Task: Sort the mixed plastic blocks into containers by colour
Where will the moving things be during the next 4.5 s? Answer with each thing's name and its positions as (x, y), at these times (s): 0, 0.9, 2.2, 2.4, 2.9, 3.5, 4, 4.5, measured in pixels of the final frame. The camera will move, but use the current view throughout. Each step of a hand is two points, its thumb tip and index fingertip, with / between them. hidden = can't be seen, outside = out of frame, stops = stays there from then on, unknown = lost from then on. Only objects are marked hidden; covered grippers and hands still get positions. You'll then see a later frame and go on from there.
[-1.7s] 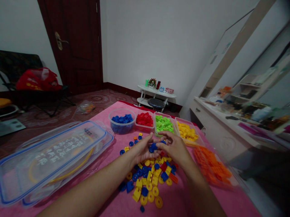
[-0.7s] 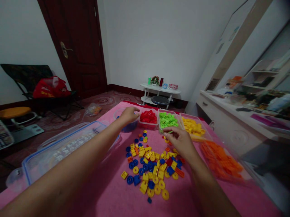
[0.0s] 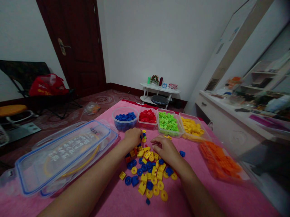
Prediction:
blue square block: (182, 154) (182, 154) (182, 154) (182, 154) (182, 154) (181, 152) (163, 134) (150, 131)
left hand: (140, 138)/(142, 136) (159, 138)/(157, 140) (141, 137)/(143, 136) (139, 136)/(142, 135) (142, 133)/(143, 131) (145, 139)/(147, 136) (154, 133)/(158, 133) (153, 125)/(156, 126)
right hand: (155, 146)/(150, 143) (158, 139)/(155, 135) (142, 149)/(136, 141) (140, 150)/(135, 143) (140, 156)/(138, 151) (184, 156)/(183, 153) (164, 137)/(163, 133) (161, 135)/(158, 132)

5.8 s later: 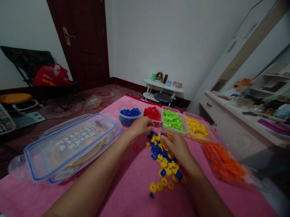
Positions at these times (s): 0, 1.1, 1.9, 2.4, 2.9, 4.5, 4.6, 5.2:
pile of mixed plastic blocks: (162, 157) (172, 161) (172, 161) (172, 161) (172, 161) (169, 153) (169, 152) (167, 163)
left hand: (153, 128)/(155, 128) (152, 148)/(156, 147) (154, 150)/(154, 149) (168, 132)/(167, 134) (164, 133)/(168, 133) (136, 137)/(141, 136) (135, 138)/(140, 136) (148, 149)/(157, 152)
right hand: (161, 136)/(159, 134) (167, 148)/(164, 146) (172, 152)/(168, 149) (174, 135)/(174, 133) (172, 135)/(171, 133) (155, 147)/(147, 143) (155, 148)/(148, 144) (164, 143)/(158, 141)

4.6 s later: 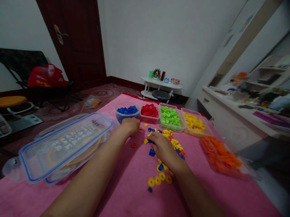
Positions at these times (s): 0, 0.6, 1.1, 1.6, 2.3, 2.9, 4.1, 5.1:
pile of mixed plastic blocks: (167, 148) (169, 153) stops
handful of blue blocks: hidden hidden hidden (150, 123) (155, 129) (136, 111) hidden hidden
blue round block: hidden hidden hidden hidden hidden hidden (155, 160) (159, 127)
left hand: (133, 136)/(138, 133) (146, 145)/(154, 148) (150, 146)/(154, 146) (152, 120)/(155, 118) (158, 119)/(164, 126) (139, 110)/(139, 105) (129, 139)/(133, 137) (158, 125)/(162, 125)
right hand: (153, 144)/(146, 140) (161, 138)/(156, 137) (158, 146)/(156, 143) (153, 142)/(148, 139) (162, 128)/(160, 123) (165, 128)/(162, 127) (158, 163)/(157, 160) (167, 129)/(165, 125)

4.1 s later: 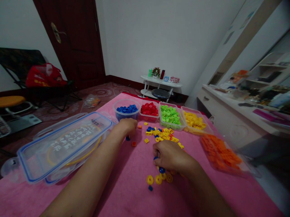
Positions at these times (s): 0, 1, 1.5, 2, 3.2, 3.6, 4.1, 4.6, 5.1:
pile of mixed plastic blocks: (164, 140) (164, 140) (164, 140) (164, 140) (166, 143) (166, 146) (163, 145) stops
blue round block: (156, 159) (159, 126) hidden hidden hidden hidden hidden hidden hidden
left hand: (129, 138)/(133, 136) (159, 123)/(162, 124) unknown
right hand: (159, 162)/(157, 159) (167, 128)/(165, 124) (179, 121)/(177, 119) (189, 124)/(186, 123) (185, 138)/(178, 135) (175, 133)/(171, 131) (174, 139)/(171, 137) (179, 140)/(175, 141) (173, 149)/(173, 146)

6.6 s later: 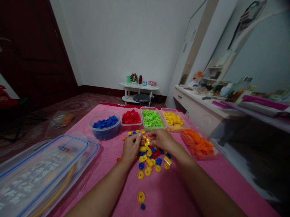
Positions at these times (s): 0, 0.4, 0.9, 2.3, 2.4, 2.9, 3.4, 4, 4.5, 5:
pile of mixed plastic blocks: (150, 153) (150, 153) (150, 153) (150, 153) (150, 153) (150, 153) (150, 153) (150, 153) (150, 153) (145, 147)
small blue block: (143, 207) (143, 207) (143, 207) (143, 207) (143, 207) (143, 207) (143, 207) (143, 207) (143, 207) (144, 182)
left hand: (142, 134)/(143, 142) (141, 134)/(143, 141) (141, 133)/(144, 141) (141, 133)/(143, 141) (141, 133)/(143, 141) (141, 134)/(144, 140) (136, 131)/(141, 135) (131, 123)/(135, 127) (136, 130)/(137, 132) (131, 133)/(133, 133)
right hand: (152, 143)/(150, 138) (154, 135)/(151, 135) (152, 138)/(150, 137) (151, 141)/(146, 135) (151, 143)/(145, 139) (169, 118)/(169, 115) (146, 142)/(144, 137) (153, 137)/(151, 133) (149, 158)/(144, 153) (147, 173)/(146, 173)

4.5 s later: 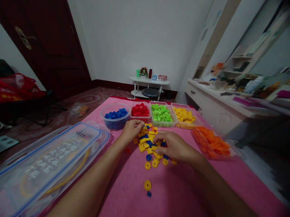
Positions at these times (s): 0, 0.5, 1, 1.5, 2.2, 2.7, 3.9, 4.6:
small blue block: (149, 193) (151, 173) (157, 174) stops
blue ring block: hidden hidden hidden hidden hidden (159, 142) (165, 128) (144, 123)
left hand: (144, 123)/(146, 125) (139, 126)/(141, 126) (146, 141)/(150, 141) (146, 140)/(149, 142) (145, 155)/(154, 157) (155, 161)/(153, 157) (159, 136)/(158, 133) (149, 116)/(150, 116)
right hand: (157, 151)/(152, 146) (154, 165)/(153, 165) (165, 142)/(163, 141) (161, 143)/(155, 142) (158, 141)/(152, 138) (159, 143)/(155, 141) (170, 131)/(166, 128) (164, 127)/(161, 125)

